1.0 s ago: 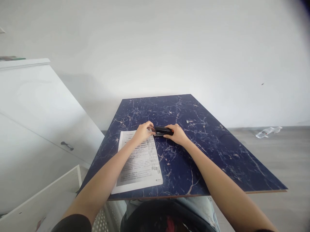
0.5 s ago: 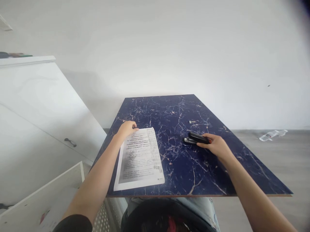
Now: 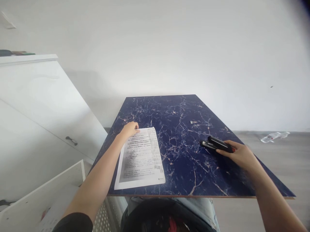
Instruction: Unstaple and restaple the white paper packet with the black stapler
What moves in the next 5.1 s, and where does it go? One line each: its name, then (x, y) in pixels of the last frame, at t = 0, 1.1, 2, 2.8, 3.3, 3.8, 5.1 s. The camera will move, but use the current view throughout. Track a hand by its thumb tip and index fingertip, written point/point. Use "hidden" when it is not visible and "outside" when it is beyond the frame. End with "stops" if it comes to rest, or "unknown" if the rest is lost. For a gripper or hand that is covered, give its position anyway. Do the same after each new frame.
black stapler with orange button: (217, 146) (216, 144) (216, 144) (196, 145) (189, 146) (188, 145) (193, 144)
white printed paper packet: (140, 157) (160, 141) (161, 138) (161, 129) stops
left hand: (139, 131)/(138, 130) (144, 126)/(143, 121) (148, 128)/(149, 123) (152, 128)/(153, 119) (152, 128)/(153, 119) (153, 129)/(155, 121) (154, 129)/(154, 121)
right hand: (217, 151)/(220, 144) (171, 124)/(172, 126) (213, 133)/(213, 132) (196, 146)/(193, 140) (187, 147)/(184, 141) (186, 147)/(184, 141) (176, 135)/(175, 135)

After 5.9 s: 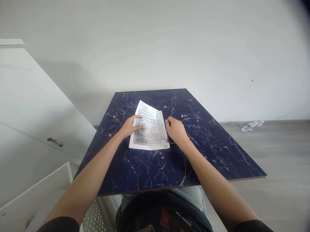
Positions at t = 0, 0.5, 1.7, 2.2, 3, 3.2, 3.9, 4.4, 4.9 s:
black stapler with orange button: (175, 140) (175, 139) (175, 140) (164, 129) (162, 128) (162, 128) (160, 124) (156, 124) (164, 120)
white printed paper packet: (149, 128) (149, 130) (128, 159) (123, 158) stops
left hand: (143, 127)/(143, 118) (141, 129)/(142, 120) (135, 158)/(144, 134) (149, 130)/(150, 121) (148, 123)/(151, 120) (146, 123)/(148, 120) (141, 121)/(147, 119) (142, 120)/(147, 117) (145, 118)/(146, 120)
right hand: (167, 122)/(166, 126) (172, 142)/(172, 137) (174, 141)/(172, 137) (164, 132)/(163, 128) (170, 122)/(167, 124) (170, 122)/(167, 124) (168, 125)/(162, 122) (166, 127)/(159, 126) (166, 124)/(170, 122)

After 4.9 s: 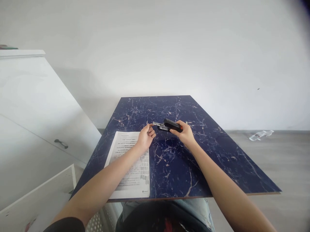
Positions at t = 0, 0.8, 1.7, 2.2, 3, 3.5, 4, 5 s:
black stapler with orange button: (170, 126) (169, 126) (169, 126) (169, 126) (168, 128) (168, 129) (168, 129) (167, 135)
left hand: (150, 124)/(152, 125) (150, 122)/(151, 127) (151, 123)/(151, 126) (152, 123)/(152, 127) (156, 127)/(156, 126) (158, 128)/(157, 127) (157, 127)/(155, 125) (151, 125)/(148, 124)
right hand: (171, 130)/(175, 128) (170, 131)/(174, 129) (170, 131)/(174, 129) (170, 131)/(174, 129) (168, 132)/(172, 130) (168, 133)/(171, 130) (168, 133)/(172, 130) (169, 138)/(174, 135)

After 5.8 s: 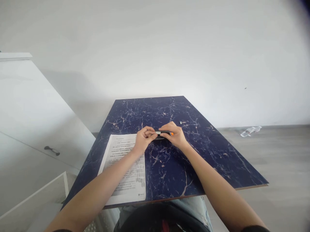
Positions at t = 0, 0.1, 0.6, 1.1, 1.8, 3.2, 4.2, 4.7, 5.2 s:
small silver staple strip: (158, 133) (158, 133) (187, 120) (184, 123) (130, 123) stops
left hand: (157, 134)/(153, 131) (158, 135)/(154, 132) (154, 131)/(152, 132) (150, 128)/(149, 131) (143, 125)/(145, 133) (148, 131)/(149, 133) (161, 149)/(159, 151) (166, 163)/(159, 164) (166, 164)/(160, 163)
right hand: (162, 133)/(160, 129) (161, 135)/(159, 132) (186, 120)/(187, 119) (185, 124)/(186, 123) (187, 118)/(193, 127) (177, 123)/(177, 121) (139, 115)/(142, 116) (170, 126)/(176, 132) (169, 127)/(176, 133)

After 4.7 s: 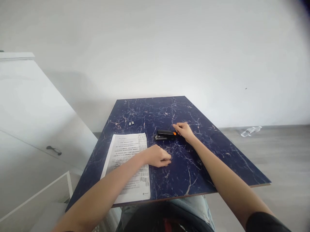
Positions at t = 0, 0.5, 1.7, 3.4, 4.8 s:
black stapler with orange button: (166, 135) (166, 135) (164, 134) (128, 140) (129, 140)
left hand: (169, 163)/(163, 163) (170, 164)/(163, 163) (170, 164)/(165, 163) (172, 165)/(171, 165) (172, 164)/(167, 163)
right hand: (173, 125)/(179, 132) (172, 127)/(179, 133) (164, 137)/(162, 132) (128, 145)/(128, 139) (156, 122)/(155, 131)

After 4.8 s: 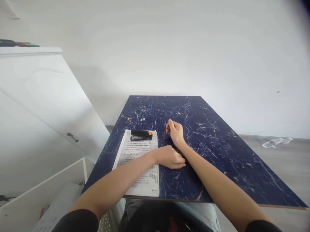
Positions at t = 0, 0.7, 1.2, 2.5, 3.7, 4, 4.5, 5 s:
black stapler with orange button: (141, 135) (141, 135) (141, 135) (141, 135) (141, 135) (144, 133) (158, 126) (153, 132)
right hand: (170, 120)/(167, 129) (163, 122)/(160, 133) (166, 122)/(165, 132) (170, 119)/(169, 130) (145, 140)/(144, 135) (147, 135)/(148, 134) (162, 128)/(161, 128) (156, 135)/(154, 132)

